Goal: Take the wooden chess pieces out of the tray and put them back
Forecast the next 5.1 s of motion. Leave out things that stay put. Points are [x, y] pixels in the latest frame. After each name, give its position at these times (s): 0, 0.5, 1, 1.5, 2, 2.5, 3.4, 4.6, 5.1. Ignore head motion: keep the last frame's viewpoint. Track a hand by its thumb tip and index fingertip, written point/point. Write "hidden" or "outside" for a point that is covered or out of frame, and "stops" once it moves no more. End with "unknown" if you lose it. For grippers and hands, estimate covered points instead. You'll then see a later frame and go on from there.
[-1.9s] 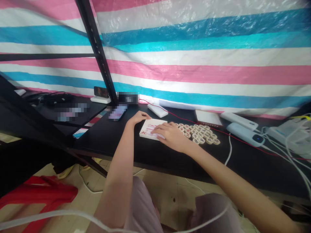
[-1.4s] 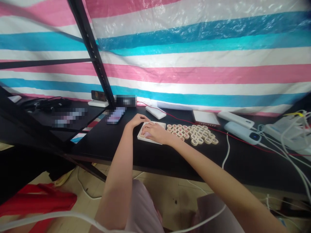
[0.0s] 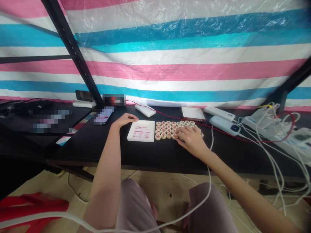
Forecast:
white square tray: [142, 131] [142, 131] [142, 131] [136, 128] [130, 127] [129, 125] [126, 124] stops
folded paper chessboard with red lines: [142, 132] [142, 132] [136, 130] [136, 126] [149, 125] [145, 131] [146, 129] [148, 112] [135, 123]
left hand: [138, 121]/[139, 120] [135, 120]/[134, 120] [134, 119]/[133, 119] [130, 117]/[132, 118] [125, 116]/[127, 119] [123, 116]/[126, 115] [133, 111]/[133, 108] [140, 108]/[135, 108] [127, 124]/[128, 121]
right hand: [177, 137]/[176, 138] [159, 143]/[155, 138] [138, 134]/[132, 119] [138, 122]/[139, 121] [149, 121]/[150, 120] [147, 125]/[142, 119] [206, 110]/[203, 111] [202, 111]/[200, 111] [201, 111]/[198, 112]

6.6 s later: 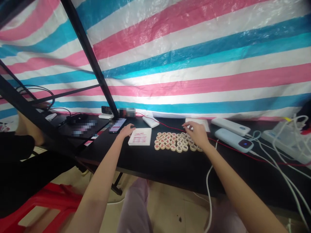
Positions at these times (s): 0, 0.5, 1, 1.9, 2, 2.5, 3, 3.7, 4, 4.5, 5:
white square tray: [140, 137] [144, 135] [144, 138] [144, 140] [145, 139] [144, 139] [144, 140] stops
round wooden chess piece: hidden [160, 133] [161, 134] [140, 130] [138, 131] stops
round wooden chess piece: hidden hidden hidden hidden hidden [164, 133] [164, 133] [163, 133] [162, 133] [148, 133] [142, 131]
left hand: [136, 128]/[135, 127] [136, 130]/[137, 130] [137, 130]/[138, 131] stops
right hand: [186, 127]/[184, 127] [162, 134]/[161, 132] [159, 133]/[163, 133] [143, 129]/[140, 128] [147, 126]/[144, 126] [165, 132]/[164, 133] [162, 133]/[163, 132] [165, 132]/[163, 133] [167, 132]/[160, 132] [149, 131]/[149, 131] [146, 132]/[147, 134]

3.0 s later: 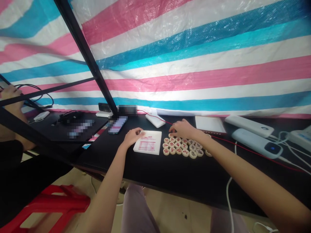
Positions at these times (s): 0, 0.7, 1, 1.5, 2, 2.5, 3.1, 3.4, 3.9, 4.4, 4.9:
round wooden chess piece: [171, 135] [171, 134] [170, 134] [154, 135] [147, 133] stops
round wooden chess piece: hidden hidden hidden hidden hidden hidden hidden [178, 135] [178, 134] [174, 131] [155, 134]
left hand: [144, 133]/[143, 133] [143, 133]/[143, 133] [143, 133]/[143, 133] [143, 133]/[143, 133] [144, 134]/[143, 134] [144, 135]/[144, 134] [144, 133]/[144, 133] [140, 130]/[143, 129] [143, 130]/[144, 128] [144, 132]/[142, 125] [143, 130]/[142, 125]
right hand: [170, 134]/[171, 133] [174, 134]/[171, 134] [175, 133]/[167, 134] [155, 133]/[154, 132] [151, 134]/[152, 136] [152, 136]/[150, 137] [153, 134]/[148, 131] [173, 130]/[169, 127] [178, 134]/[178, 133] [174, 131]/[172, 132] [156, 137]/[158, 135]

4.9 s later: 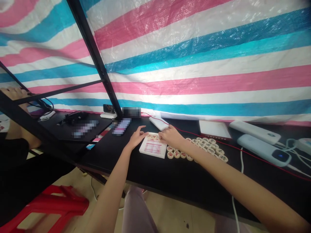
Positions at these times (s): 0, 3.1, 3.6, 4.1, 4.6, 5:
round wooden chess piece: hidden hidden hidden [170, 144] [172, 141] [169, 132]
right hand: [160, 140]/[162, 138] [167, 136]/[167, 134] [164, 138]/[168, 140] [173, 140]/[172, 141] [171, 141]/[172, 141] [168, 133]/[168, 131]

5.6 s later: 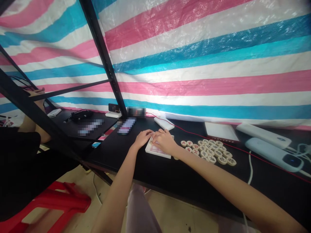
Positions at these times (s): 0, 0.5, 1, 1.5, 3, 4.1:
round wooden chess piece: hidden hidden [183, 142] [161, 139] stops
round wooden chess piece: hidden hidden hidden hidden [185, 140] [165, 140]
left hand: [153, 133]/[155, 134] [155, 135]/[155, 133] [156, 139]/[155, 133] [155, 137]/[155, 133] stops
right hand: [153, 142]/[155, 144] [169, 138]/[166, 138] [183, 142]/[182, 142] [163, 144]/[163, 142] [184, 140]/[183, 138] [170, 144]/[167, 141]

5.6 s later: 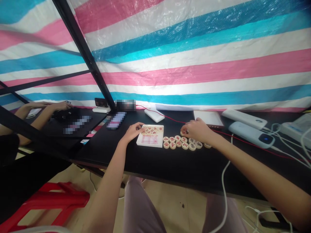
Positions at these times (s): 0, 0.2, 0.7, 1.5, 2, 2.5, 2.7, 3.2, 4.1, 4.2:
round wooden chess piece: [184, 132] [173, 128] [161, 131] [160, 132] [160, 133] [160, 133] [160, 133] hidden hidden hidden
round wooden chess piece: [166, 139] [166, 139] hidden hidden [166, 139] [167, 136] [167, 132] [142, 135] stops
right hand: [184, 132]/[183, 133] [172, 129]/[173, 129] [160, 132]/[160, 131] [163, 135]/[160, 132] [168, 138]/[168, 138] [166, 136]/[167, 136] [168, 132]/[168, 131] [142, 140]/[142, 136] [152, 137]/[149, 136] [152, 138]/[149, 136]

